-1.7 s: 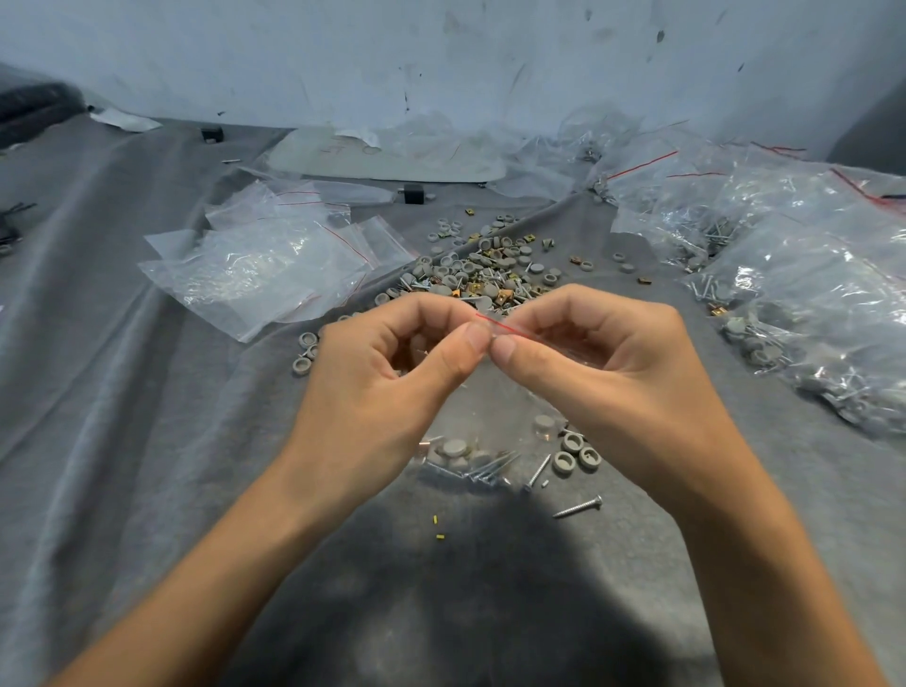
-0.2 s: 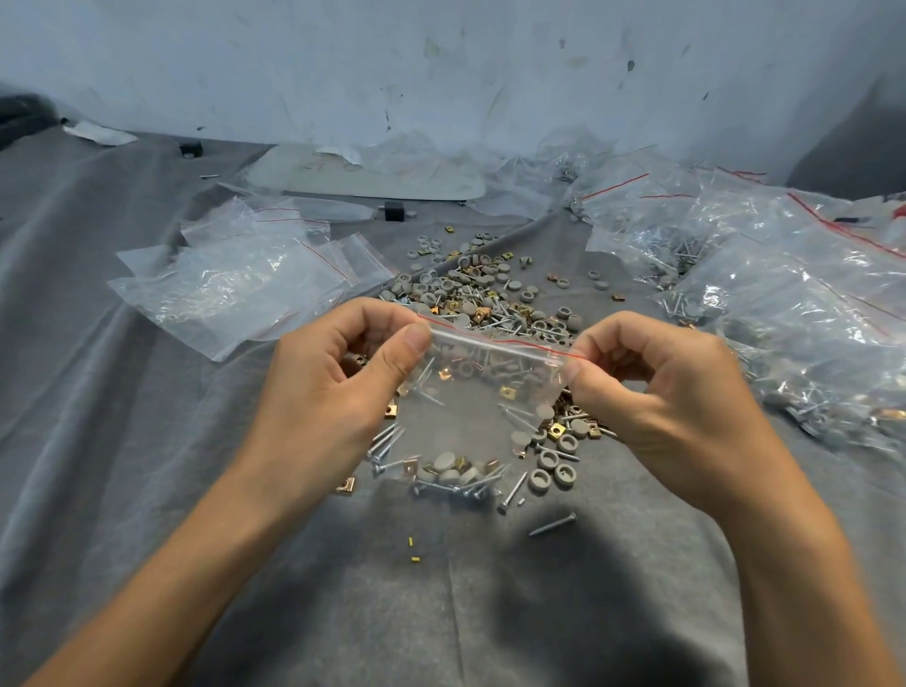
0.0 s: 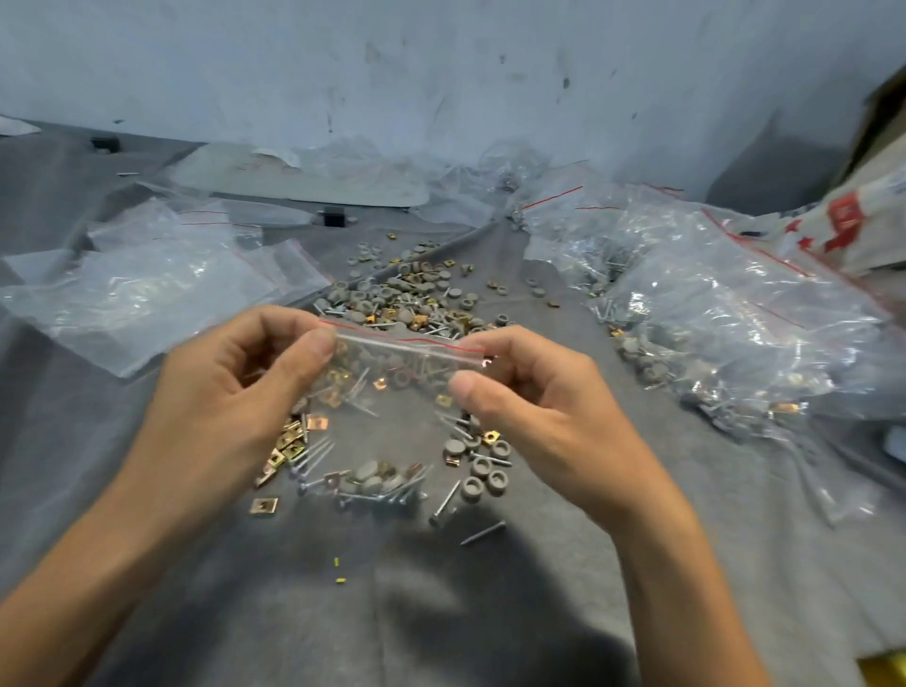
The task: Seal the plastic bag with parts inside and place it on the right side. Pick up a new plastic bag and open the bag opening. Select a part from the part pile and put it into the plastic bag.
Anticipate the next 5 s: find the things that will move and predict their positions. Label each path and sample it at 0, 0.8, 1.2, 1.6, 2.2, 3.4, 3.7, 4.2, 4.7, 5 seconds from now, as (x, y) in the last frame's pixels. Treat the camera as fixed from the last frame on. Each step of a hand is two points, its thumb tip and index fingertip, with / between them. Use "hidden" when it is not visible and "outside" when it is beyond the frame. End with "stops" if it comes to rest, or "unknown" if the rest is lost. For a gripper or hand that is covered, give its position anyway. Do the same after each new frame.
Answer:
clear zip bag of hardware: (389, 421) (659, 288) stops
clear zip bag with red strip: (120, 300) (120, 300) (120, 300) (132, 267) (360, 257) (382, 330) (397, 384) (418, 499) (457, 421) (459, 361)
left hand: (325, 337)/(337, 344) (306, 335)/(308, 320) (266, 307)/(251, 282) (226, 275)/(235, 301) (338, 335)/(357, 287) (350, 380)/(379, 331) (339, 413)/(394, 326) (371, 485)/(434, 483) (358, 387)/(347, 388) (373, 395)/(349, 378)
right hand: (452, 386)/(450, 376) (648, 330)/(652, 324) (479, 351)/(465, 335) (458, 358)/(441, 346) (435, 320)/(399, 324) (496, 316)/(489, 354) (525, 306)/(520, 332) (416, 498)/(417, 473) (501, 408)/(496, 373) (484, 343)/(479, 313)

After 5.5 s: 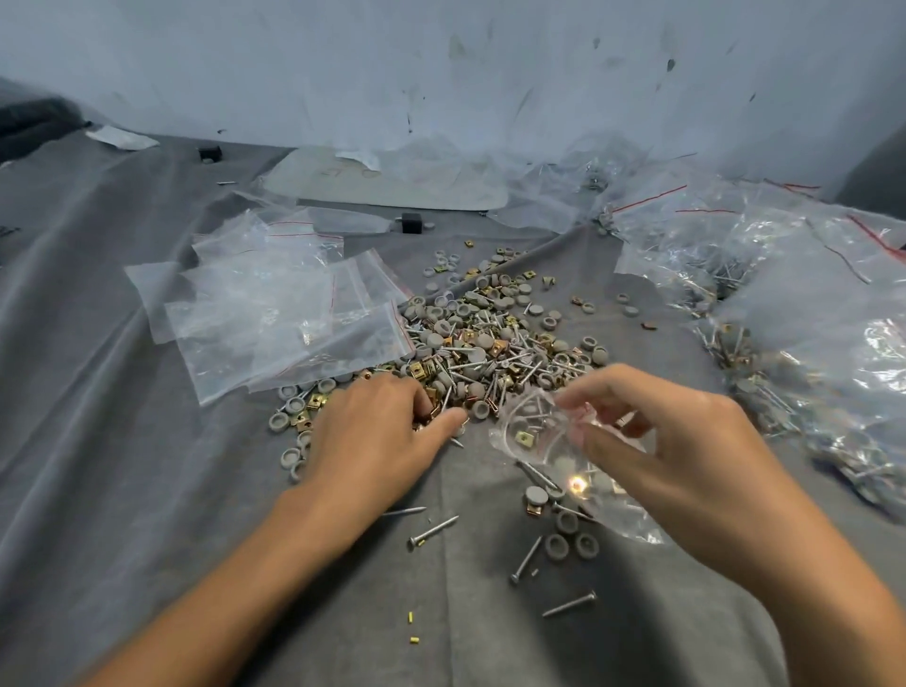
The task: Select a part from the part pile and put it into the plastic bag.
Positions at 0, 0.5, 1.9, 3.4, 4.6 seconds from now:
clear zip bag with red strip: (580, 467) (574, 468) (541, 474) (554, 482) (556, 484)
bunch of silver screws: (389, 497) (389, 497) (389, 497) (389, 497) (406, 521)
left hand: (469, 403)/(427, 419) (422, 428)/(407, 436) (448, 462)/(426, 423) (417, 420)/(409, 422) (434, 549)/(382, 501)
right hand: (569, 437)/(557, 423) (572, 459)/(561, 436) (524, 445)/(509, 427) (531, 447)/(518, 430) (537, 442)/(524, 427)

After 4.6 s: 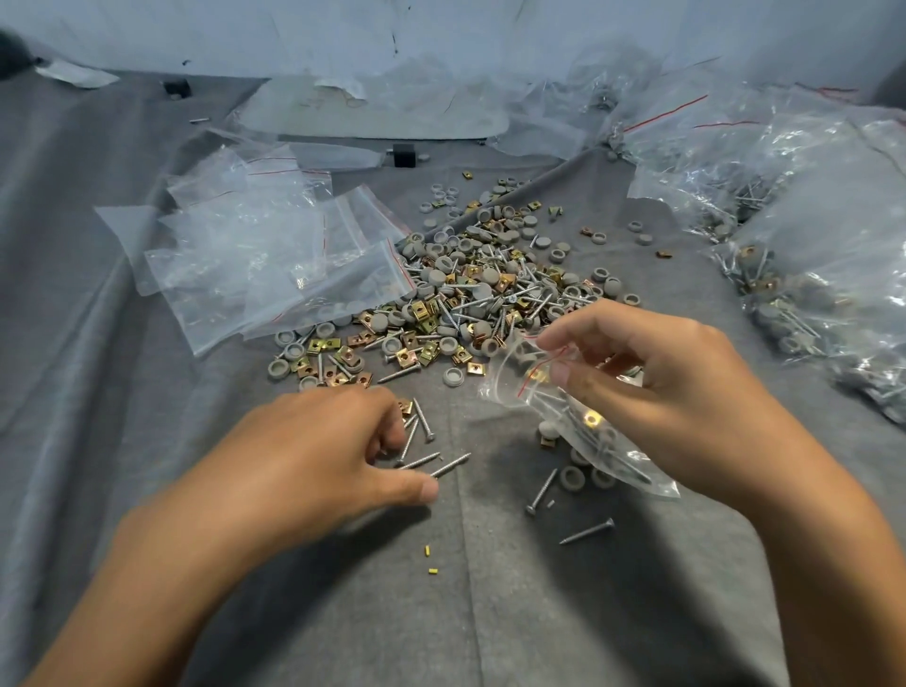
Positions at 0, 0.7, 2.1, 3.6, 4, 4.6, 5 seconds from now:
clear zip bag with red strip: (573, 415) (575, 416) (570, 424) (591, 392) (611, 366) (557, 410) (583, 381)
bunch of silver screws: (418, 460) (422, 455) (492, 352) hidden hidden hidden hidden
silver screw: hidden hidden hidden (439, 430) (451, 424) (441, 335) hidden
left hand: (448, 486)/(392, 442) (422, 459)/(390, 448) (494, 366)/(480, 380) (426, 425)/(408, 433) (435, 421)/(420, 430) (417, 327)/(422, 318) (344, 260)/(351, 315)
right hand: (552, 374)/(538, 358) (549, 382)/(536, 365) (540, 385)/(523, 368) (607, 352)/(592, 326) (671, 328)/(653, 309) (544, 372)/(535, 370) (595, 341)/(586, 332)

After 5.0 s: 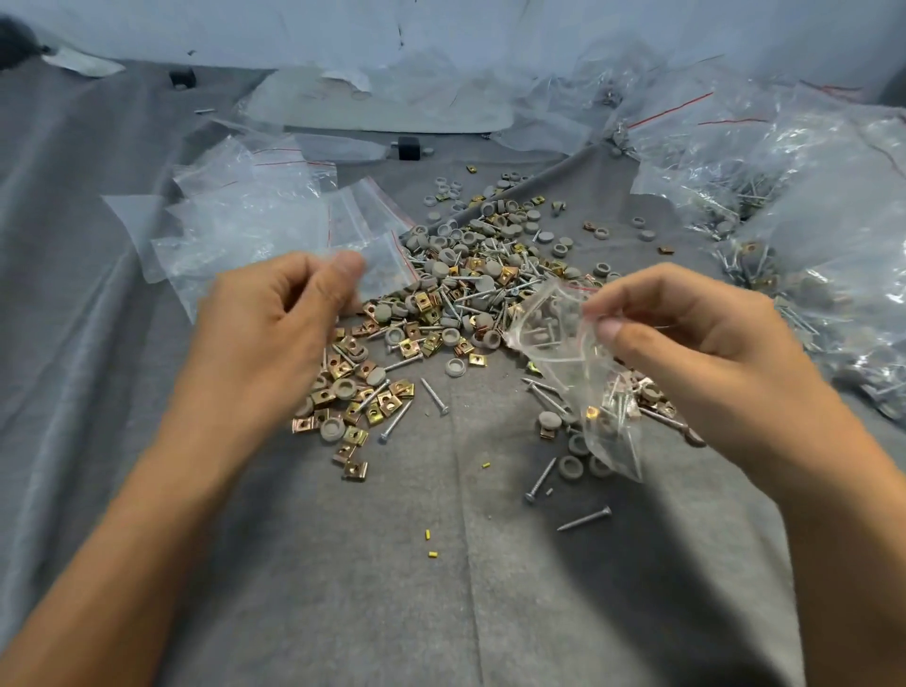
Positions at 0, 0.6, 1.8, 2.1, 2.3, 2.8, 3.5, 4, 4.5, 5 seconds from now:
clear zip bag with red strip: (583, 371) (593, 370) (575, 387) (588, 373) (596, 361) (595, 366) (593, 373) (564, 402) (564, 402) (571, 393)
left hand: (350, 248)/(356, 303) (467, 341)/(469, 316) (462, 301)/(487, 304) (447, 286)/(457, 288) (444, 335)/(448, 334) (518, 350)/(476, 338) (456, 325)/(444, 337) (491, 334)/(494, 335) (489, 338)/(503, 331) (377, 328)/(378, 333)
right hand: (596, 332)/(587, 322) (606, 330)/(598, 319) (565, 348)/(557, 337) (588, 331)/(583, 323) (613, 312)/(607, 303) (605, 319)/(600, 312) (595, 330)/(587, 322) (546, 354)/(535, 348) (544, 353)/(533, 346) (560, 347)/(548, 339)

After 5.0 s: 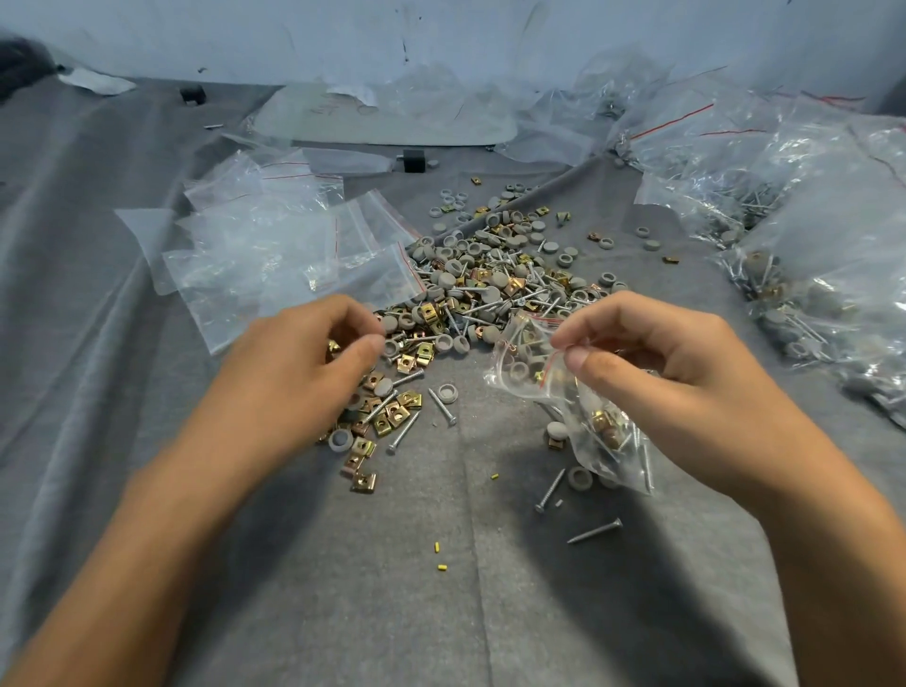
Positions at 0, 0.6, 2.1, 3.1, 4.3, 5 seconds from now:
clear zip bag with red strip: (580, 404) (580, 404) (602, 410) (599, 390) (603, 395) (584, 413)
left hand: (385, 339)/(386, 344) (420, 412)/(419, 404) (541, 337)/(552, 319) (423, 354)/(430, 351) (463, 338)/(467, 329) (508, 366)/(524, 350)
right hand: (569, 358)/(556, 350) (565, 361)/(553, 351) (586, 355)/(571, 349) (622, 351)/(615, 294) (613, 348)/(597, 315) (556, 366)/(547, 337)

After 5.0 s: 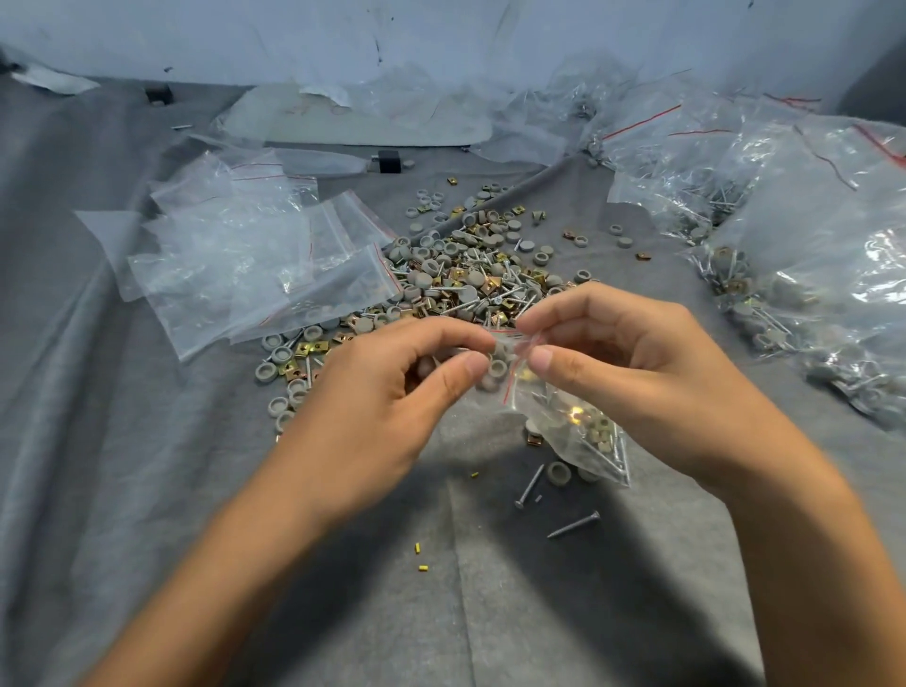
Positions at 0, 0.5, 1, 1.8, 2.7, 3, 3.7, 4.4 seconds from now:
clear zip bag with red strip: (559, 408) (568, 395) (589, 362) (578, 370) (543, 415) (539, 404) (549, 408) (551, 369)
left hand: (483, 364)/(498, 348) (510, 352)/(500, 328) (613, 485)/(552, 440) (502, 430)/(511, 406) (475, 389)/(492, 348) (438, 360)/(443, 350) (460, 366)/(448, 366) (472, 343)/(493, 284)
right hand: (531, 362)/(521, 334) (556, 338)/(550, 312) (604, 302)/(605, 277) (589, 313)/(588, 291) (513, 368)/(500, 344) (527, 361)/(516, 340) (529, 364)/(517, 341) (615, 317)/(588, 279)

